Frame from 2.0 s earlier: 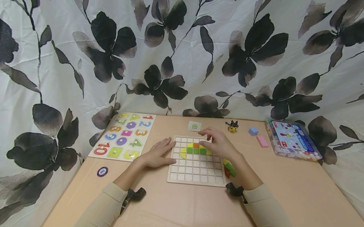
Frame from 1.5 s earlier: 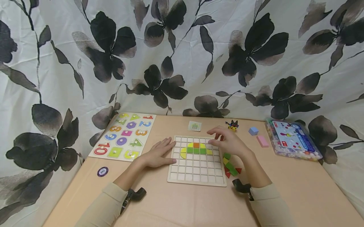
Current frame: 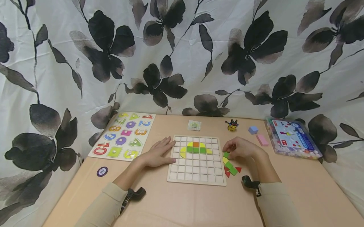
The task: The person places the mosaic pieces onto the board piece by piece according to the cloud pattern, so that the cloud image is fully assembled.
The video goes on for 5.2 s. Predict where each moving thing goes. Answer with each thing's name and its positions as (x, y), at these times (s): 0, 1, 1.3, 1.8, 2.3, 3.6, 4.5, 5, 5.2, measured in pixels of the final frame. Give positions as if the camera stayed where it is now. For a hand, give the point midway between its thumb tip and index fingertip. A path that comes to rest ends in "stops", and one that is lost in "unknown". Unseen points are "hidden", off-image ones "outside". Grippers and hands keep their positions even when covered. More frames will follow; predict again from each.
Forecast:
green square tile: (226, 154) (227, 153) (225, 150) (218, 143) (209, 141) (191, 150) (190, 155) stops
right hand: (225, 156) (226, 153) (224, 149) (220, 142) (209, 143) (191, 152) (189, 157) (190, 156) (191, 151)

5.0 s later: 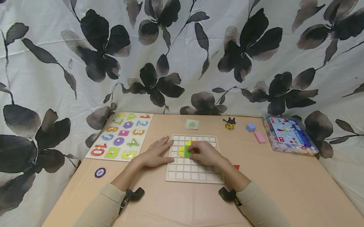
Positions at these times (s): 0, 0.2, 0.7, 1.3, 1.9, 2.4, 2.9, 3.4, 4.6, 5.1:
green square tile: (232, 169) (232, 169) (232, 169) (232, 169) (232, 169) (232, 169) (230, 166) (231, 164) (232, 162) (228, 154)
right hand: (188, 155) (189, 150) (200, 142) (219, 148) (230, 161) (231, 167) (230, 167) (232, 165) (232, 162) (229, 154)

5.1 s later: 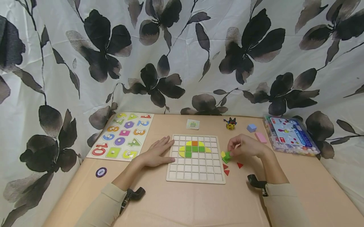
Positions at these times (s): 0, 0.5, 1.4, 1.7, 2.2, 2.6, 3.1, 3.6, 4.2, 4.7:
green square tile: (228, 154) (220, 148) (203, 146) (198, 149) (195, 153) stops
right hand: (229, 155) (221, 147) (204, 146) (199, 149) (195, 154) (195, 155) (195, 156) (196, 151) (209, 141) (217, 139)

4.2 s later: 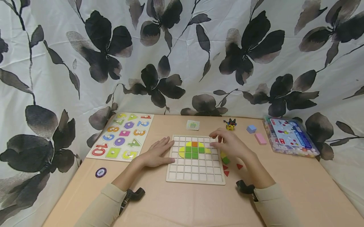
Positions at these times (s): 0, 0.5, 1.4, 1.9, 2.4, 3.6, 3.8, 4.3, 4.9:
green square tile: (226, 161) (226, 161) (226, 161) (225, 160) (226, 161) (227, 159) (227, 158) (221, 150) (211, 148)
right hand: (209, 142) (217, 139) (225, 160) (225, 163) (226, 163) (227, 159) (227, 157) (220, 151) (211, 149)

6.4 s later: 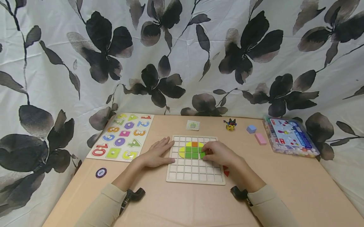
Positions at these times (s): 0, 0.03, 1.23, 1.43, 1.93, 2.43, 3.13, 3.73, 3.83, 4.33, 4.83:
right hand: (201, 157) (201, 157) (201, 156) (204, 153) (213, 144) (221, 143) (223, 155) stops

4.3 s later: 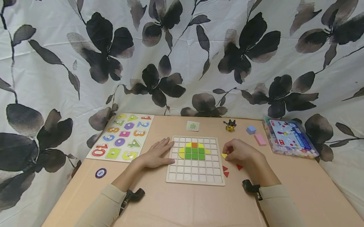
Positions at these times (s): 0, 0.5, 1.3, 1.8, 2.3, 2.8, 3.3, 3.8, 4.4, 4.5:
yellow quarter-circle tile: (224, 156) (223, 154) (222, 148) (216, 147) (210, 154) (208, 157) stops
right hand: (224, 158) (223, 156) (223, 147) (216, 146) (209, 154) (207, 157) (206, 158) (206, 158) (209, 150) (213, 147)

